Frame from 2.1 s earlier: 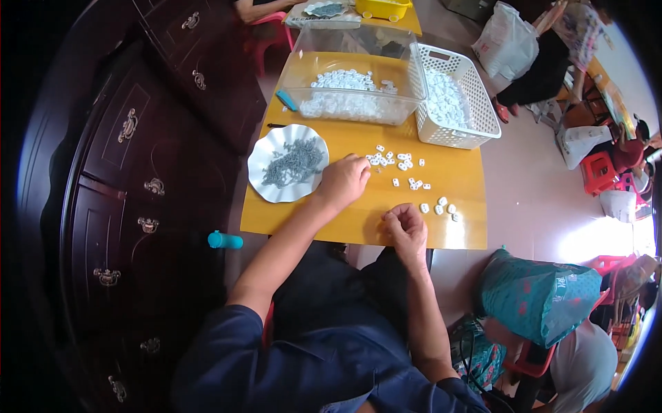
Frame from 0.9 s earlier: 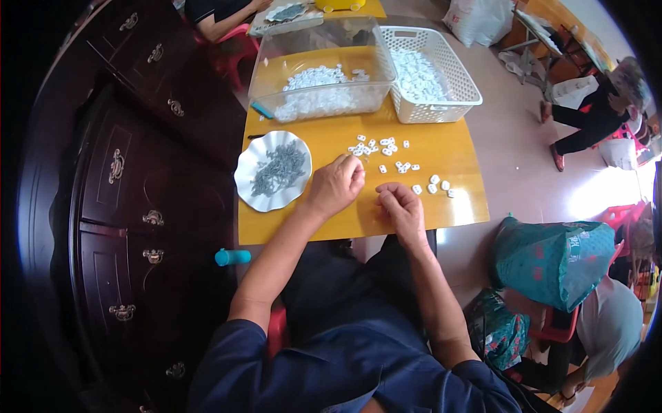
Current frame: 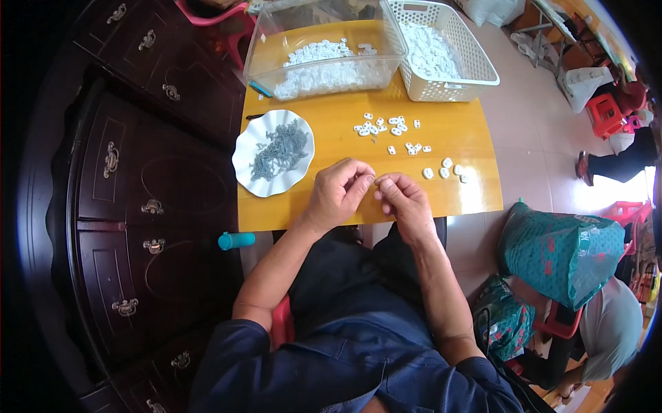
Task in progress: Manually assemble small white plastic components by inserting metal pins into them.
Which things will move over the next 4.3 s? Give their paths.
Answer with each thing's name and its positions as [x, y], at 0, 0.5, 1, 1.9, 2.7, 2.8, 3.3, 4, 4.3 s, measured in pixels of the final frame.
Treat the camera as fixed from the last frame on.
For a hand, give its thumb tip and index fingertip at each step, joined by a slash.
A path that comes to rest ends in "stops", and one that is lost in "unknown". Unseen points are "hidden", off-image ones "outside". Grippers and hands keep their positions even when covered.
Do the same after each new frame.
small white plastic insert: hidden [391, 182] [388, 182] [392, 178] [408, 170] [404, 170] [402, 172] [391, 185] [390, 185]
rounded white plastic housing: hidden hidden hidden hidden [404, 204] [402, 202] [393, 193] [380, 179] [381, 179]
left hand: [370, 178]/[370, 176] [376, 179]/[375, 177] [378, 181]/[377, 179] [363, 146]/[363, 133] [395, 206]/[400, 200] [400, 213]/[408, 208] [398, 208]/[404, 200] [375, 182]/[379, 171] [375, 182]/[379, 171]
right hand: [386, 181]/[378, 183] [394, 180]/[390, 174] [391, 182]/[388, 179] [396, 179]/[395, 175] [412, 169]/[411, 165] [408, 170]/[408, 166] [408, 173]/[406, 168] [394, 186]/[393, 179] [393, 186]/[392, 181]

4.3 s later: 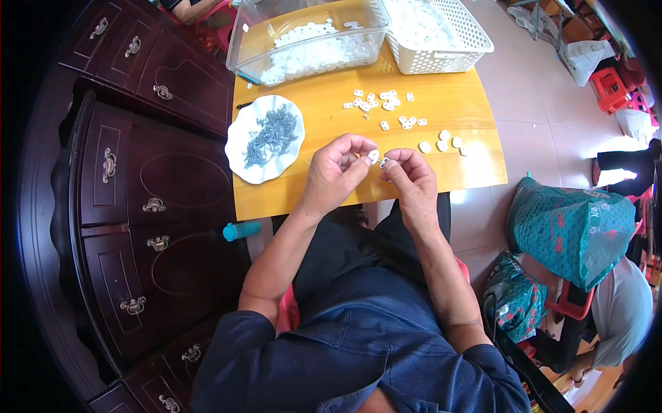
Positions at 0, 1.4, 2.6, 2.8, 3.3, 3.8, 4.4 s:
rounded white plastic housing: [373, 156] [380, 163] [386, 160] [408, 156] [437, 151] [435, 153] [432, 155]
left hand: [368, 159]/[372, 148] [381, 173]/[384, 152] [386, 170]/[387, 151] [365, 149]/[364, 134] [363, 120]/[364, 116] [369, 132]/[365, 130] [380, 162]/[378, 159]
right hand: [388, 162]/[387, 157] [391, 158]/[380, 161] [396, 156]/[388, 164] [418, 154]/[417, 157] [444, 150]/[446, 151] [416, 156]/[418, 155] [390, 159]/[385, 169]

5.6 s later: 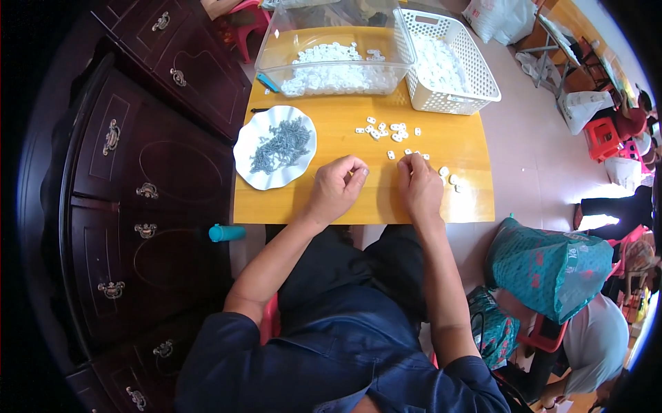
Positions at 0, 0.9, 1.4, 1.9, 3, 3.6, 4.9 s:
small white plastic insert: [426, 157] [426, 157] [426, 157] [426, 157] [426, 157] hidden [384, 196]
left hand: [365, 169]/[362, 171] [375, 184]/[372, 183] [378, 183]/[374, 186] [379, 173]/[379, 174] [379, 160]/[374, 156] [358, 178]/[359, 176] [378, 190]/[380, 183]
right hand: [403, 164]/[407, 166] [386, 191]/[389, 184] [386, 187]/[389, 186] [391, 187]/[393, 185] [407, 176]/[409, 175] [426, 156]/[426, 153] [389, 197]/[392, 196]

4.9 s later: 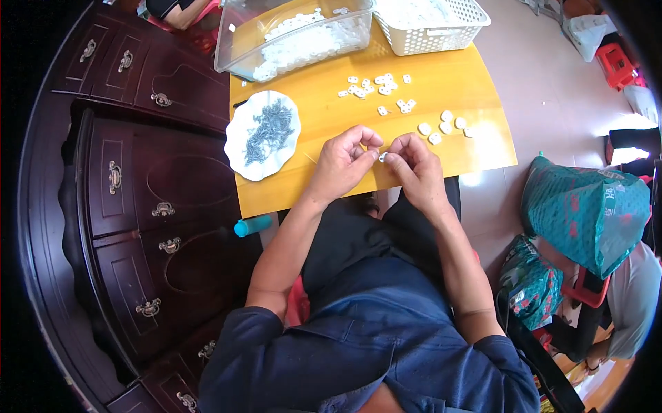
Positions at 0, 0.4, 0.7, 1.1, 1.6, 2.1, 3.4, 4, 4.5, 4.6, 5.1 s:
small white plastic insert: [383, 157] [380, 158] [380, 159] [379, 160] [402, 150] [401, 149] [389, 163] stops
left hand: [375, 152]/[376, 144] [375, 153]/[375, 144] [375, 153]/[376, 144] [374, 153]/[379, 142] [371, 105]/[376, 94] [385, 92]/[389, 86] [376, 155]/[385, 144] [378, 155]/[389, 146] unknown
right hand: [389, 157]/[393, 155] [387, 156]/[392, 155] [386, 158]/[391, 156] [385, 157]/[389, 156] [406, 150]/[410, 147] [405, 151]/[408, 147] [395, 161]/[399, 160] [394, 163]/[398, 161] [395, 163]/[400, 160] [394, 162]/[399, 160] [396, 158]/[400, 152]

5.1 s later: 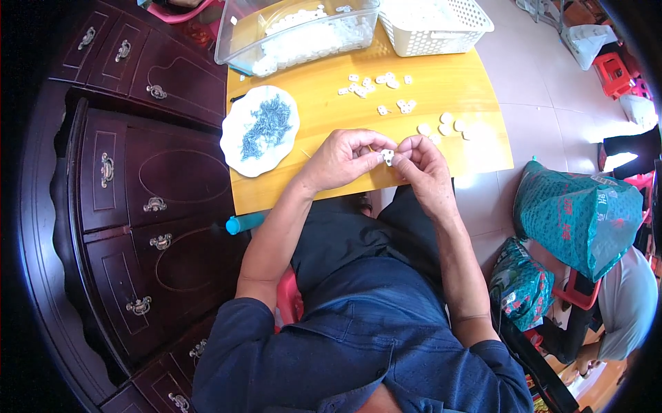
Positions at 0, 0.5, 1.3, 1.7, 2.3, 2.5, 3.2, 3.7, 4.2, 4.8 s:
rounded white plastic housing: [387, 155] [386, 154] [387, 151] [387, 152] [386, 155] [383, 156] [392, 155] [444, 143] [458, 139] [458, 139]
left hand: [380, 157]/[392, 148] [381, 155]/[393, 148] [390, 160]/[391, 143] [388, 163]/[392, 141] [387, 165]/[390, 148] [385, 164]/[388, 149] [392, 162]/[397, 147] [378, 148]/[379, 130] [389, 114]/[389, 111] [368, 122]/[364, 120]
right hand: [395, 158]/[399, 152] [394, 153]/[399, 148] [398, 143]/[400, 139] [397, 145]/[402, 143] [394, 148]/[400, 147] [392, 149]/[398, 148] [402, 151]/[407, 149] [452, 143]/[457, 142] [426, 150]/[430, 146] [400, 134]/[403, 127]

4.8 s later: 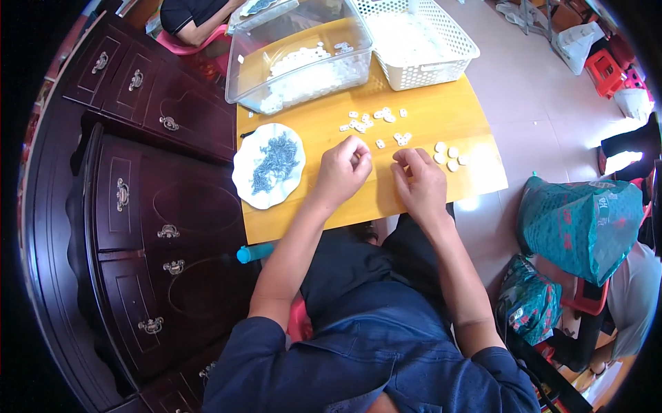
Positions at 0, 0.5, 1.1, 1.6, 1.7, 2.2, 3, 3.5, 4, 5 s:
small white plastic insert: [380, 144] hidden hidden hidden hidden [363, 174] [373, 172] [372, 176] [373, 178] [375, 182]
left hand: [368, 155]/[364, 154] [350, 175]/[352, 171] [349, 170]/[353, 168] [351, 171]/[355, 169] [351, 170]/[355, 168] [358, 172]/[358, 169] [365, 169]/[368, 169] [365, 172]/[370, 166] [367, 175]/[369, 163] [369, 178]/[373, 167]
right hand: [397, 166]/[400, 159] [379, 151]/[382, 148] [376, 151]/[382, 150] [378, 148]/[382, 147] [379, 147]/[382, 146] [371, 174]/[374, 169] [379, 170]/[376, 173] [378, 174]/[374, 172] [379, 176]/[375, 171] [380, 179]/[378, 176]

